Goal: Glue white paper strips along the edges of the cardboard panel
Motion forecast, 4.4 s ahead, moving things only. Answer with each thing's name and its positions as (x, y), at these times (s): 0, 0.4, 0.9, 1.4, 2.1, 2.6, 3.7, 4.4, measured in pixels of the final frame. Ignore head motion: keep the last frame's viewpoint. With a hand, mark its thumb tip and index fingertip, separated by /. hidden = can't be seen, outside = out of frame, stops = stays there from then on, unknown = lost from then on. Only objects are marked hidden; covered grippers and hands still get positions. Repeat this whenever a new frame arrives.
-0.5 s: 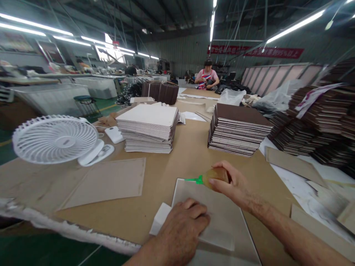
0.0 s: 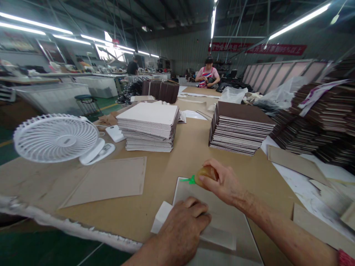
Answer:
amber glue bottle with green nozzle: (205, 176) (199, 171) (195, 170) (195, 170) (193, 168) (194, 168) (220, 170) (257, 178)
left hand: (209, 232)/(215, 221) (205, 231)/(215, 222) (199, 230)/(216, 223) (196, 230)/(216, 223) (193, 233)/(216, 223) (192, 234)/(216, 223) stops
right hand: (203, 176)/(204, 171) (198, 174)/(201, 170) (196, 172)/(197, 168) (196, 171)/(197, 167) (195, 169)/(194, 165) (196, 169)/(195, 165) (223, 170)/(222, 168) (255, 177)/(256, 177)

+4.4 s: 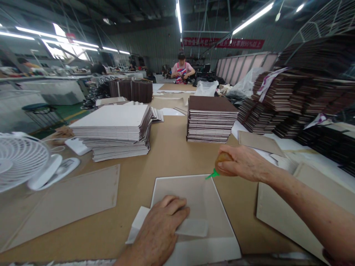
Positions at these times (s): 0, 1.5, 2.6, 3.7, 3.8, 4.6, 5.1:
amber glue bottle with green nozzle: (223, 163) (193, 162) (191, 162) (204, 162) (200, 163) (181, 165) (171, 165)
right hand: (221, 162)/(223, 161) (193, 163)/(196, 161) (191, 163)/(194, 161) (202, 162)/(205, 161) (199, 163)/(202, 162) (180, 166)/(183, 162) (173, 165)/(173, 162)

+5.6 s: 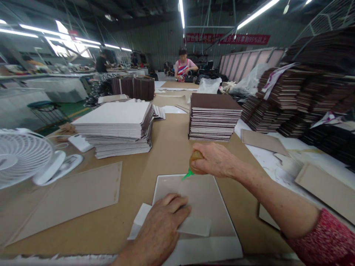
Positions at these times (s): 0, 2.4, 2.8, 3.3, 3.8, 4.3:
amber glue bottle with green nozzle: (196, 161) (248, 152) stops
bunch of white paper strips: (172, 223) hidden (169, 197) (173, 201) (145, 208) (138, 210)
right hand: (197, 161)/(199, 159) (256, 156)/(264, 150) (203, 186)/(203, 180) (191, 183)/(191, 187) (216, 170)/(220, 175) (215, 184)/(217, 189)

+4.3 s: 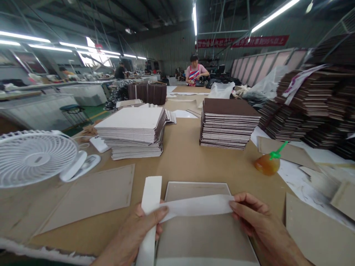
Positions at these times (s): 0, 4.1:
bunch of white paper strips: (149, 218) (164, 191)
single white paper strip: (197, 205) (197, 188)
left hand: (167, 205)/(164, 209) (174, 184)/(173, 192)
right hand: (231, 199)/(233, 204) (224, 190)/(219, 189)

